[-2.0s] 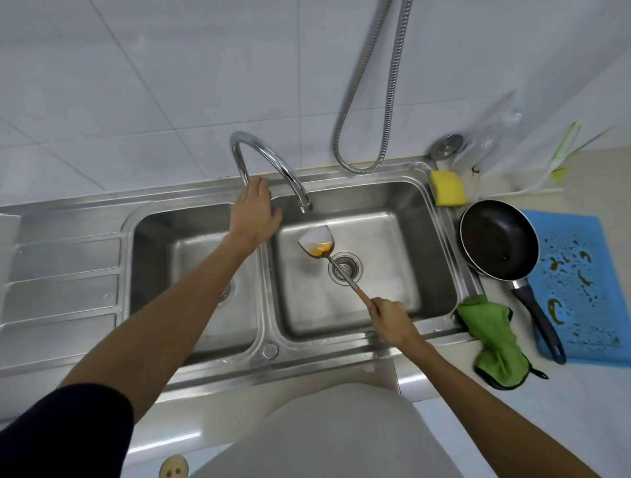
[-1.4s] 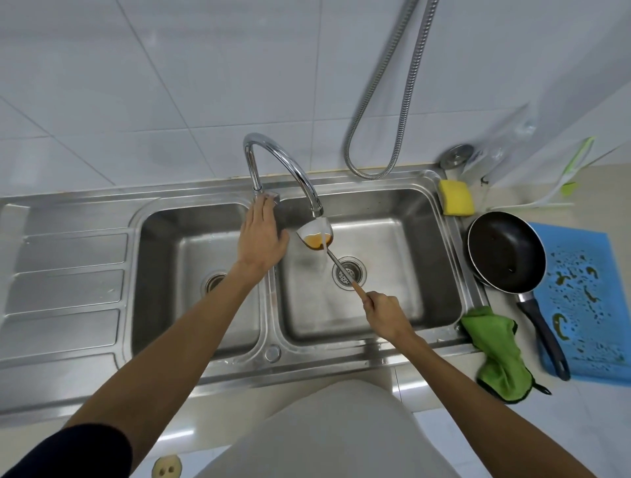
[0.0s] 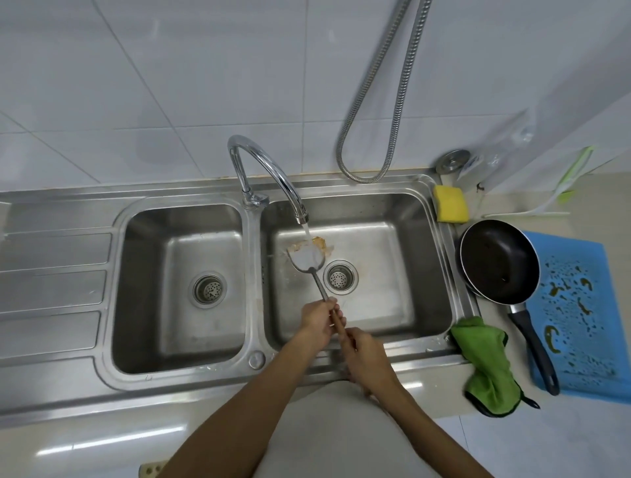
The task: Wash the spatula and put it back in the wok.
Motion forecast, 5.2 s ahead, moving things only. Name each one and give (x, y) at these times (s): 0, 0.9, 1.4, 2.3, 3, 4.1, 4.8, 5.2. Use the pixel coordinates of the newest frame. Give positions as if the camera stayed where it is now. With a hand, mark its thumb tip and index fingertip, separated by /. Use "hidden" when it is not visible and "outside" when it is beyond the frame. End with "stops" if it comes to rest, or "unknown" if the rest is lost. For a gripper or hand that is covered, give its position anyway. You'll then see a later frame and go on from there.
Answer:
metal spatula with wooden handle: (323, 293) (282, 287) (307, 263) (291, 295) (268, 296) (256, 301) (269, 309) (257, 300)
yellow sponge with dark scouring side: (451, 204) (448, 194) (395, 240) (307, 251) (287, 233) (287, 236) (308, 241) (299, 249)
left hand: (337, 305)/(340, 305) (294, 275)/(293, 283) (312, 253)/(320, 252) (297, 287)/(306, 292) (269, 298)/(272, 314) (259, 302)/(256, 319) (270, 310)/(266, 328) (258, 301)/(251, 321)
right hand: (342, 334)/(339, 340) (438, 214)/(453, 194) (385, 237)/(392, 232) (320, 261)/(306, 240) (298, 245)/(291, 224) (293, 253)/(288, 226) (306, 246)/(314, 228) (303, 263)/(303, 228)

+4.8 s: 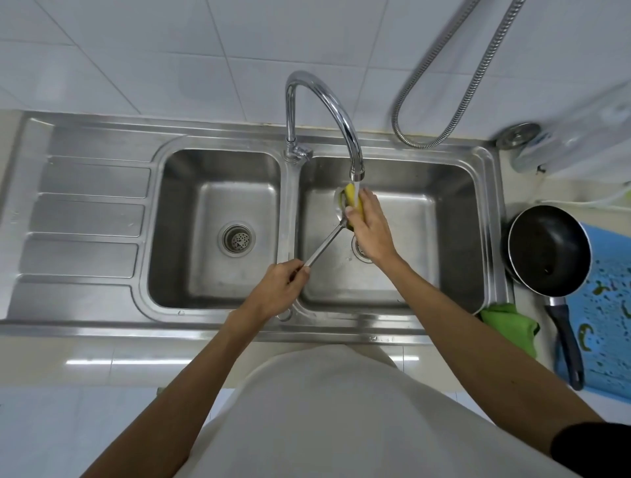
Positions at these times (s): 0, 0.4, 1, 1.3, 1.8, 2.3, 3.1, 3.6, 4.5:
metal spatula with wooden handle: (307, 265) (296, 255) (293, 264) (292, 272) (297, 270) (296, 244) (306, 260) (306, 251) (307, 257)
yellow sponge with dark scouring side: (354, 202) (345, 209) (350, 203) (349, 225) (354, 225) (352, 204) (368, 186) (395, 212) (333, 216)
left hand: (307, 267)/(302, 284) (296, 256)/(289, 274) (294, 266)/(287, 276) (292, 274)/(284, 283) (298, 272)/(291, 282) (298, 245)/(289, 258) (309, 261)/(301, 273) (304, 255)/(304, 257) (307, 260)/(311, 266)
right hand: (349, 207)/(358, 189) (345, 224)/(350, 188) (356, 218)/(355, 188) (354, 228)/(354, 206) (359, 225)/(356, 203) (361, 187)/(346, 194) (373, 194)/(370, 177) (407, 192)/(393, 199) (347, 234)/(337, 201)

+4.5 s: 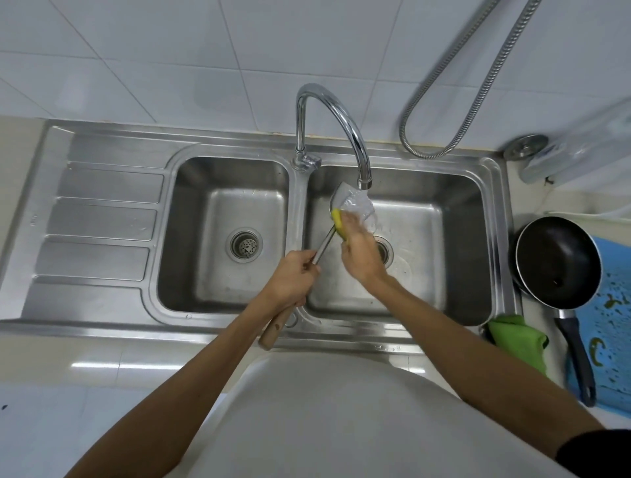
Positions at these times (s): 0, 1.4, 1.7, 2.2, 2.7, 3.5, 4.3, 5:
metal spatula with wooden handle: (314, 263) (317, 273) (320, 268) (341, 272) (347, 267) (360, 237) (381, 279) (384, 277)
yellow sponge with dark scouring side: (340, 223) (352, 217) (357, 234) (501, 179) (505, 181) (512, 190) stops
left hand: (314, 267)/(317, 272) (316, 283)/(316, 290) (324, 278)/(326, 279) (345, 281)/(346, 284) (352, 273)/(354, 275) (362, 235)/(365, 252) (320, 183)/(319, 193) (319, 164)/(320, 168)
right hand: (354, 242)/(344, 209) (362, 229)/(350, 208) (378, 248)/(361, 222) (510, 191)/(503, 172) (493, 207)/(507, 178) (363, 216)/(358, 214) (371, 256)/(364, 255) (378, 257)/(367, 255)

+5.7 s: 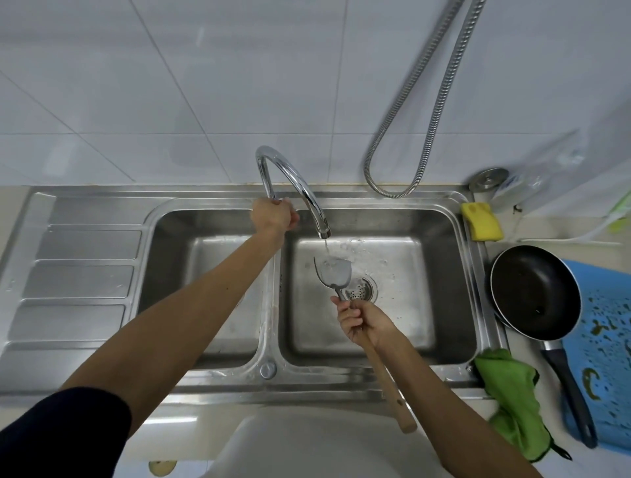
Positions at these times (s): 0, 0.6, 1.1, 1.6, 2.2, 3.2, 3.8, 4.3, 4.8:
metal spatula with wooden handle: (359, 328) (365, 314) (384, 341) (410, 380) (410, 392) (388, 340) (381, 321) (376, 314) (380, 330)
green cloth with black trim: (513, 402) (513, 402) (513, 402) (526, 408) (517, 391) (410, 366) (401, 345) (393, 327) (423, 304)
left hand: (285, 202)/(289, 207) (358, 307)/(347, 326) (381, 361)/(376, 372) (409, 395)/(408, 415) (411, 402)/(411, 420) (376, 362)/(385, 370) (378, 348)/(383, 354) (374, 335)/(370, 345) (379, 334)/(387, 336)
right hand: (343, 306)/(334, 300) (362, 303)/(363, 300) (423, 332)/(423, 325) (510, 420)/(507, 390) (506, 398)/(503, 367) (407, 364)/(384, 337) (399, 351)/(376, 327) (396, 336)/(372, 309) (424, 300)/(409, 270)

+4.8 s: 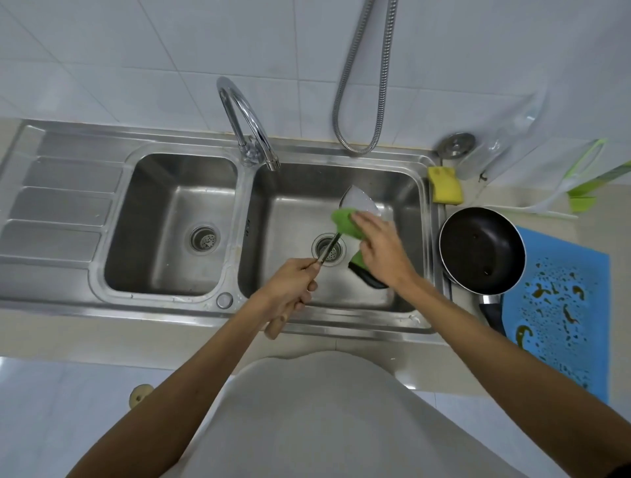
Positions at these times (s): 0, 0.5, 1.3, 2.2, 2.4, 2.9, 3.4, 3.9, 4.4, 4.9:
metal spatula with wooden handle: (320, 261) (331, 272) (327, 272) (324, 267) (327, 274) (326, 260) (327, 251) (313, 248) (320, 251) (321, 259)
green cloth with black trim: (357, 237) (368, 223) (373, 220) (404, 222) (399, 222) (404, 204) (410, 215) (412, 197) (376, 204) (382, 202)
left hand: (318, 264)/(327, 268) (327, 275)/(328, 289) (327, 272)/(330, 288) (321, 271)/(324, 283) (326, 275)/(326, 288) (322, 263)/(326, 276) (322, 258)/(327, 269) (312, 247)/(319, 258) (317, 252)/(325, 262) (316, 260)/(321, 259)
right hand: (367, 241)/(356, 212) (369, 245)/(360, 214) (377, 237)/(367, 208) (405, 237)/(396, 218) (399, 235)/(390, 218) (407, 225)/(393, 200) (412, 233)/(404, 209) (423, 206)/(420, 174) (370, 182)/(378, 174) (374, 177)/(378, 170)

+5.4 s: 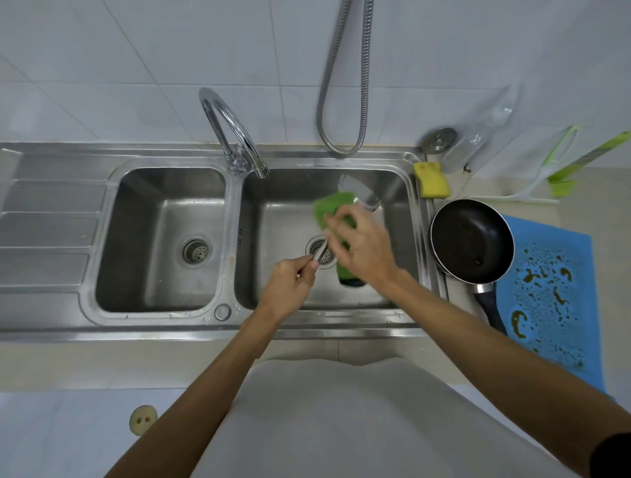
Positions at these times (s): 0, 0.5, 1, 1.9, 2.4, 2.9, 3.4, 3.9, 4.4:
metal spatula with wooden handle: (317, 257) (310, 266) (308, 267) (315, 261) (316, 264) (317, 287) (339, 318) (350, 327) (469, 333)
green cloth with black trim: (339, 227) (339, 237) (368, 219) (378, 212) (387, 219) (421, 247) (459, 337) (453, 326) (486, 344)
left hand: (312, 261)/(312, 274) (309, 270)/(309, 273) (299, 269)/(315, 279) (315, 262)/(315, 275) (320, 266)/(308, 279) (321, 292)/(305, 297) (336, 318)/(342, 330) (361, 327)/(353, 329) (475, 342)/(480, 347)
right hand: (329, 230)/(328, 216) (326, 232)/(330, 222) (375, 196)/(377, 187) (380, 188)/(382, 178) (378, 201)/(376, 187) (414, 226)/(414, 211) (462, 336)/(467, 320) (447, 342)/(458, 318) (494, 359)/(492, 364)

